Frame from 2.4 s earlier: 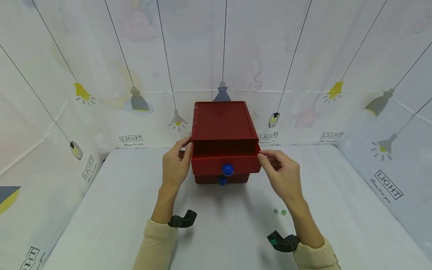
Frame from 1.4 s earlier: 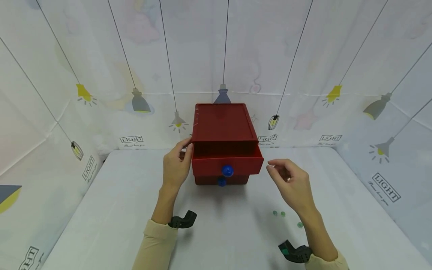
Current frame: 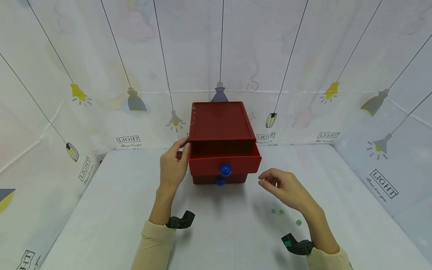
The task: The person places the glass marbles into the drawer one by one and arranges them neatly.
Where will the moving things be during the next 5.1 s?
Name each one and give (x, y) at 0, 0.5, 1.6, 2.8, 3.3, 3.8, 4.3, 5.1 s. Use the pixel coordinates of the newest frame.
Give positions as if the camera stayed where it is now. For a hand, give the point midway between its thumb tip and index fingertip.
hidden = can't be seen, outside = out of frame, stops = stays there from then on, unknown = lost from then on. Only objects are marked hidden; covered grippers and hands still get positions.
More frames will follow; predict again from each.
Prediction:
right hand: (263, 181) (257, 187) (261, 191) (274, 207) stops

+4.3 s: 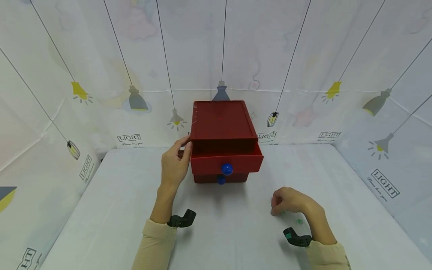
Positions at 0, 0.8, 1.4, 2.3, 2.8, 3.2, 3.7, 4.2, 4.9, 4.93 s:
green glass marble: hidden hidden hidden (274, 191) (274, 182) (274, 175) (272, 162) (262, 150) hidden hidden
right hand: (277, 209) (277, 208) (275, 200) (278, 191) (279, 183) (279, 176) (276, 164) (266, 152) stops

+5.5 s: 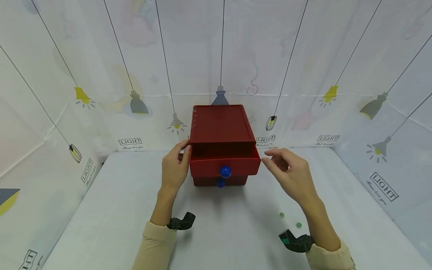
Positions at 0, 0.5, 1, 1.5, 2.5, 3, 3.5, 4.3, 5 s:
right hand: (269, 158) (274, 164) (278, 169) (281, 177) (283, 189) (279, 197) (277, 200) (277, 202) (272, 205)

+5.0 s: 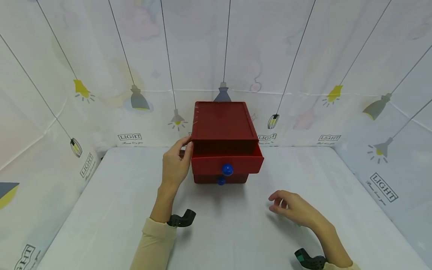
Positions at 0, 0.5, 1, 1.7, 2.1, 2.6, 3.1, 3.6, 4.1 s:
right hand: (273, 203) (273, 204) (272, 205) (270, 206) (270, 206) (269, 207) (270, 207) (281, 210) (285, 213)

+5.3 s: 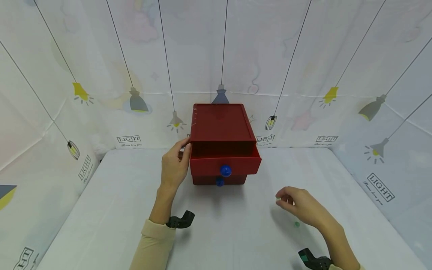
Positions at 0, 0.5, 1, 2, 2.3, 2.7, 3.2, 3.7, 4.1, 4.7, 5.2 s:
green glass marble: (279, 200) (277, 196) (278, 192) (262, 162) (260, 152) (255, 149) hidden hidden hidden hidden hidden
right hand: (280, 200) (280, 197) (281, 193) (267, 164) (264, 154) (260, 151) (261, 151) (267, 153) (270, 156) (272, 160) (272, 164)

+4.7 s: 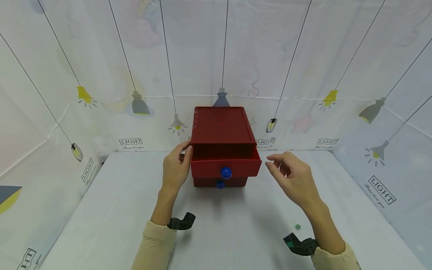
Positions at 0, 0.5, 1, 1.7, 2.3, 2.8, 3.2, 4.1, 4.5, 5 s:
right hand: (272, 162) (272, 166) (273, 170) (277, 177) (274, 181) (274, 182) (279, 187) (310, 192) (314, 196) (301, 216)

